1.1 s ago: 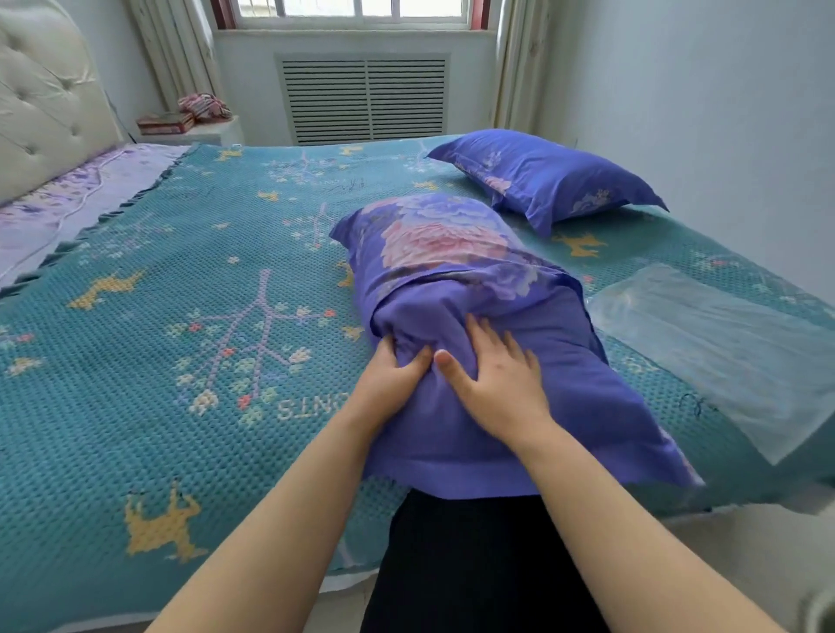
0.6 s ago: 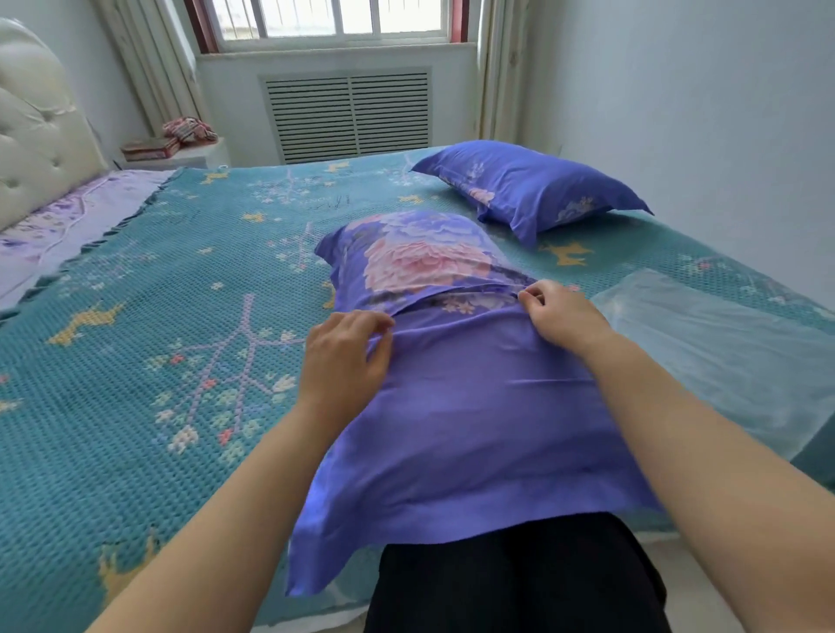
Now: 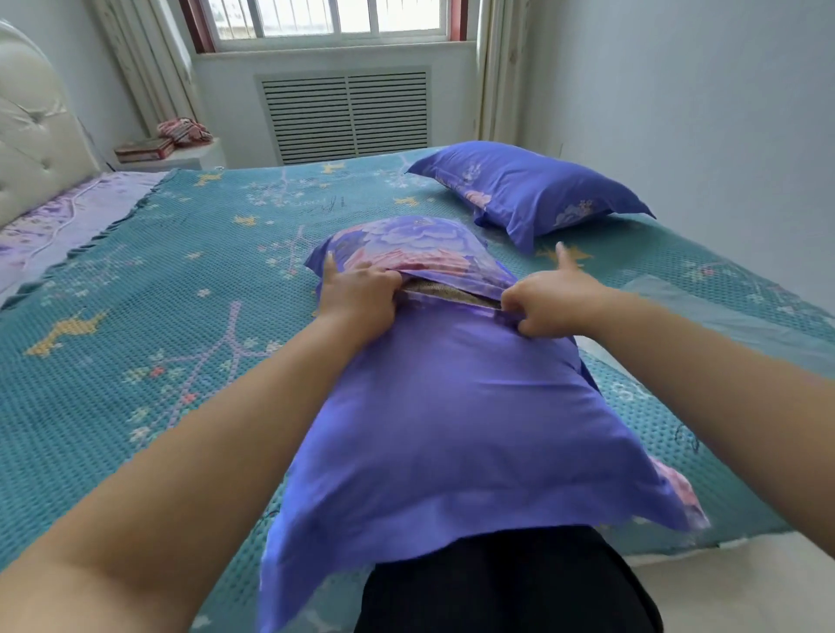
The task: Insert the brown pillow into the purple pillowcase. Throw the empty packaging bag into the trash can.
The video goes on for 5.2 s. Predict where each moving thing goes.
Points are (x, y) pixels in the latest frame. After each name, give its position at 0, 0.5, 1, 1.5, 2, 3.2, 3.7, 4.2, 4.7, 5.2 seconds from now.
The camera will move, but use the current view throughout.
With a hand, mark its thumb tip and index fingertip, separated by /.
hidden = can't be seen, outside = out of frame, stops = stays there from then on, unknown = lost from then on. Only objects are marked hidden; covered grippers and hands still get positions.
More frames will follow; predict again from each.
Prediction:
purple floral pillowcase with pillow inside: (450, 350) (441, 355) (432, 351) (441, 354) (443, 351) (451, 358) (448, 351) (443, 297) (353, 212) (351, 249)
left hand: (392, 297)/(395, 293) (377, 318)/(381, 318) (328, 306)/(332, 313) (450, 355)/(445, 321) (372, 345)/(376, 324) (320, 392)/(322, 394) (440, 333)/(406, 305) (369, 293)/(342, 292) (417, 281)/(382, 268) (511, 387)/(501, 383)
right hand: (525, 316)/(522, 321) (506, 303)/(504, 314) (506, 292)/(507, 300) (460, 341)/(453, 311) (492, 307)/(499, 293) (566, 372)/(557, 380) (504, 300)/(524, 318) (471, 211)/(473, 219) (411, 275)/(402, 234) (566, 384)/(571, 366)

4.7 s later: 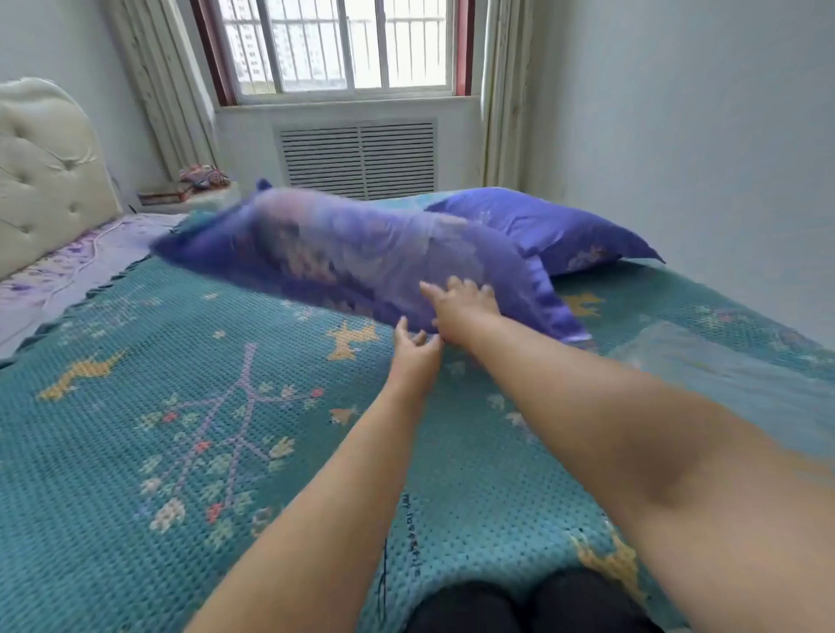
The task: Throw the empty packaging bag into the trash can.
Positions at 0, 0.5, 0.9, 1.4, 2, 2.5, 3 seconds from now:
purple floral pillowcase with pillow inside: (372, 258) (369, 294) stops
clear plastic packaging bag: (737, 389) (737, 389) (801, 446) (729, 439) (825, 467) outside outside
left hand: (441, 332)/(405, 317) (537, 441)/(526, 435) (578, 434)/(592, 458) (582, 447)/(584, 455) (553, 400)/(570, 411) (587, 446)/(553, 381) (609, 481)/(629, 462)
right hand: (433, 324)/(424, 283) (592, 436)/(596, 416) (611, 439)/(607, 425) (682, 393)/(708, 394) (766, 389)/(757, 377) (830, 454)/(810, 365) outside

